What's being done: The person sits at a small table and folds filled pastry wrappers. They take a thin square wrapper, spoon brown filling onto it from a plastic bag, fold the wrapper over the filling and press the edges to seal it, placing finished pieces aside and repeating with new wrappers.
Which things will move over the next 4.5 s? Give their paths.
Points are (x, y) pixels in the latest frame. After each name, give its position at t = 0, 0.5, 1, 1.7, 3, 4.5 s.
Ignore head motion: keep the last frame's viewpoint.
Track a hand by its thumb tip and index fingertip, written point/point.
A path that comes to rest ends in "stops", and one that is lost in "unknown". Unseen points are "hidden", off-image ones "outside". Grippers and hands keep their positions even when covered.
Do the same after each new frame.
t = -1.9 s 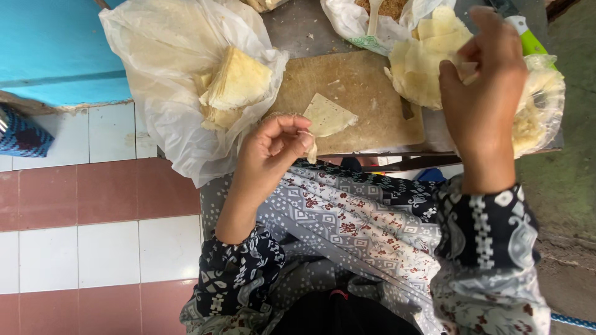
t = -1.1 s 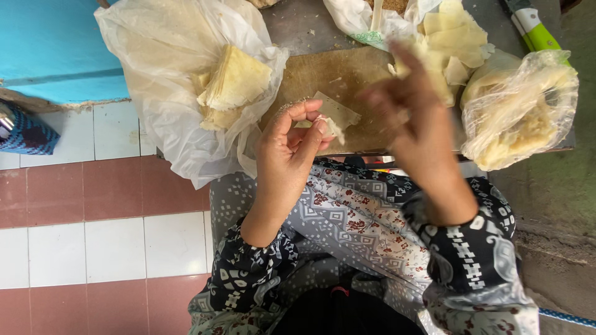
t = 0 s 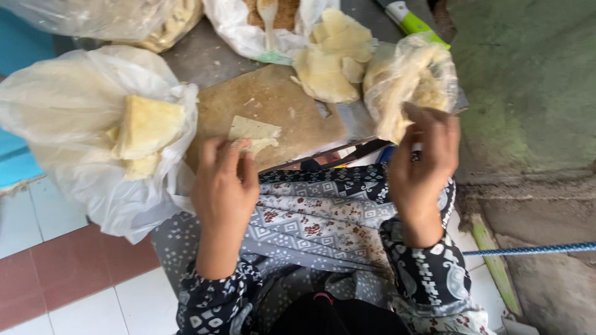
small pale plastic spoon: (268, 19) (268, 19) (268, 19) (268, 19) outside (280, 129)
left hand: (249, 154)/(246, 141) (213, 151)/(203, 143) (224, 151)/(217, 145) (241, 160)/(232, 148) (239, 149)/(231, 151) (244, 148)/(226, 125)
right hand: (413, 133)/(407, 105) (417, 159)/(412, 118) (434, 154)/(417, 140) (293, 136)/(254, 111) outside (319, 120)/(327, 84)

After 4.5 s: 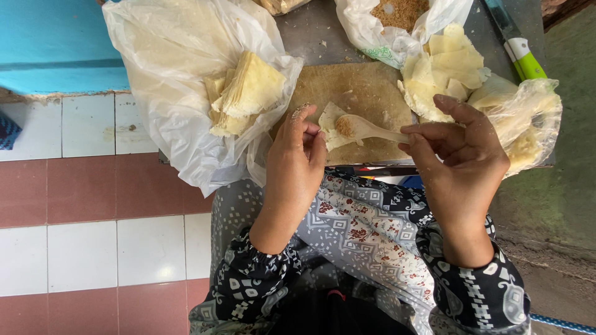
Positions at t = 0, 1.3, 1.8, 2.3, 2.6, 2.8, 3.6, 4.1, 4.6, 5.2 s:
small pale plastic spoon: (365, 129) (408, 73) (400, 13) stops
left hand: (321, 136)/(313, 108) (330, 137)/(323, 105) (326, 141)/(326, 120) (321, 149)/(330, 132) (322, 151)/(329, 132) (326, 153)/(326, 139) (323, 131)/(320, 123) (325, 139)/(321, 128) (331, 137)/(331, 124) (322, 122)/(320, 110)
right hand: (414, 134)/(438, 101) (462, 90)/(491, 69) (367, 124)/(389, 68) (346, 131)/(361, 61) (348, 139)/(342, 86) (353, 149)/(332, 114) (335, 135)/(342, 67) (336, 145)/(332, 106) (337, 131)/(342, 68) (336, 134)/(335, 83)

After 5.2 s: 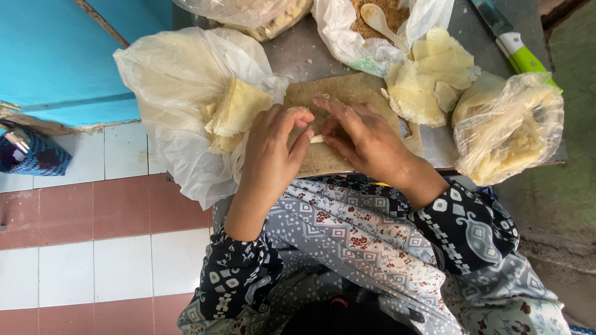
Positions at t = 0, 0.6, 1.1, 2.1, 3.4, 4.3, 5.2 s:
triangular pastry wrapper: hidden hidden hidden hidden hidden (389, 99) (345, 129)
left hand: (313, 134)/(309, 123) (317, 136)/(316, 113) (320, 136)/(318, 107) (313, 127)/(307, 98) (294, 147)/(280, 131) (347, 101)/(384, 113) (339, 129)/(342, 112)
right hand: (328, 144)/(318, 97) (327, 145)/(317, 93) (327, 137)/(320, 87) (325, 132)/(315, 82) outside (412, 96)/(424, 45) (358, 129)/(388, 78)

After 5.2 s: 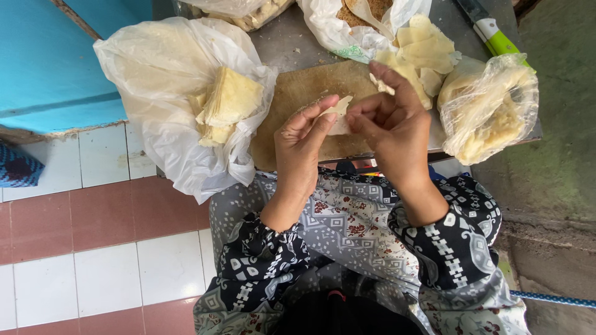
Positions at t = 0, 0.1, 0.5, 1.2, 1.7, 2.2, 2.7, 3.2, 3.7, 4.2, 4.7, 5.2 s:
triangular pastry wrapper: (337, 115) (334, 126) (345, 132) (354, 141) (320, 131) (312, 124) (312, 124) (312, 124) (312, 124) (312, 124) (312, 124) (320, 126)
torn pastry scrap: hidden hidden hidden hidden hidden hidden hidden (398, 94) (343, 148) (318, 143) (313, 139) (323, 138)
left hand: (331, 117)/(332, 100) (333, 121)/(330, 106) (344, 133)/(349, 110) (332, 131)/(329, 123) (297, 132)/(291, 117) (288, 131)/(284, 113) (307, 125)/(308, 115) (343, 135)/(343, 120) (336, 158)/(337, 146) (301, 139)/(298, 131) (304, 132)/(299, 114) (303, 151)/(306, 127)
right hand: (349, 116)/(376, 64) (361, 109)/(386, 58) (359, 116)/(386, 52) (367, 124)/(382, 64) (329, 115)/(322, 78) (441, 75)/(431, 43) (427, 81)/(431, 26) (413, 97)/(436, 36) (351, 156)/(371, 104) (335, 138)/(359, 92) (329, 134)/(353, 80) (486, 169)/(486, 140)

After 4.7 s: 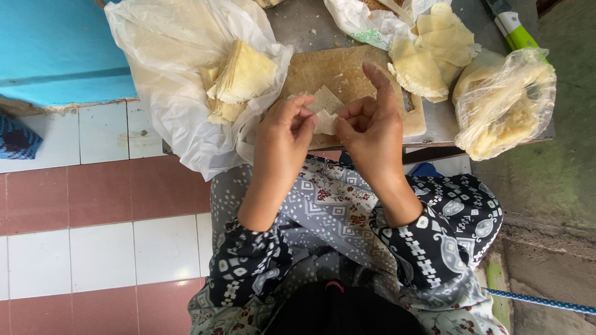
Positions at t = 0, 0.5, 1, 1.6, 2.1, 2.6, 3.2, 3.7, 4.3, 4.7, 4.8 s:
small pale plastic spoon: (394, 7) (394, 7) (394, 7) (394, 7) (394, 7) (394, 7) outside outside outside (360, 94) (355, 106)
triangular pastry wrapper: (325, 100) (334, 108) (331, 110) (321, 109) (316, 112) (326, 109) stops
left hand: (314, 117)/(311, 98) (312, 136)/(317, 112) (317, 147)/(313, 118) (328, 149)/(321, 121) (329, 150)/(321, 120) (323, 143)/(316, 109) (301, 123)/(299, 103) (312, 123)/(307, 117) (327, 126)/(324, 117) (299, 118)/(292, 108) (305, 119)/(294, 112)
right hand: (339, 120)/(368, 66) (496, 165)/(499, 135) (488, 190)/(475, 154) (350, 135)/(323, 94) (358, 131)/(322, 87) (433, 16)/outside outside outside outside (411, 92)/(428, 48) (403, 108)/(419, 63)

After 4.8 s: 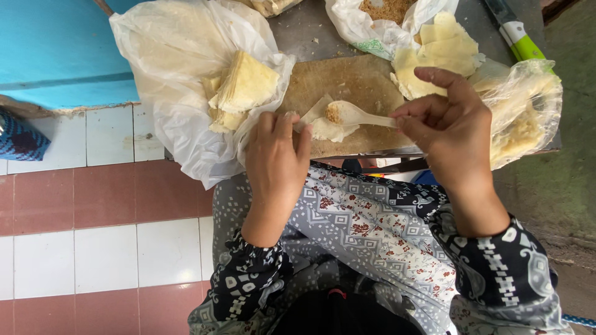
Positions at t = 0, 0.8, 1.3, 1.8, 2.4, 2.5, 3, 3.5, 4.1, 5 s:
small pale plastic spoon: (357, 115) (335, 130) (397, 14) stops
left hand: (306, 128)/(295, 120) (306, 124)/(300, 97) (316, 121)/(303, 87) (319, 129)/(315, 120) (319, 130)/(318, 116) (319, 132)/(322, 119) (320, 144)/(321, 127) (322, 123)/(316, 115) (321, 122)/(316, 117) (318, 114)/(320, 97)
right hand: (405, 118)/(422, 73) (367, 171)/(346, 143) (406, 68)/(418, 23) (346, 120)/(359, 63) (332, 129)/(333, 67) (335, 129)/(331, 71) (332, 134)/(338, 86) (334, 125)/(344, 71) (329, 129)/(333, 75) (330, 121)/(330, 69)

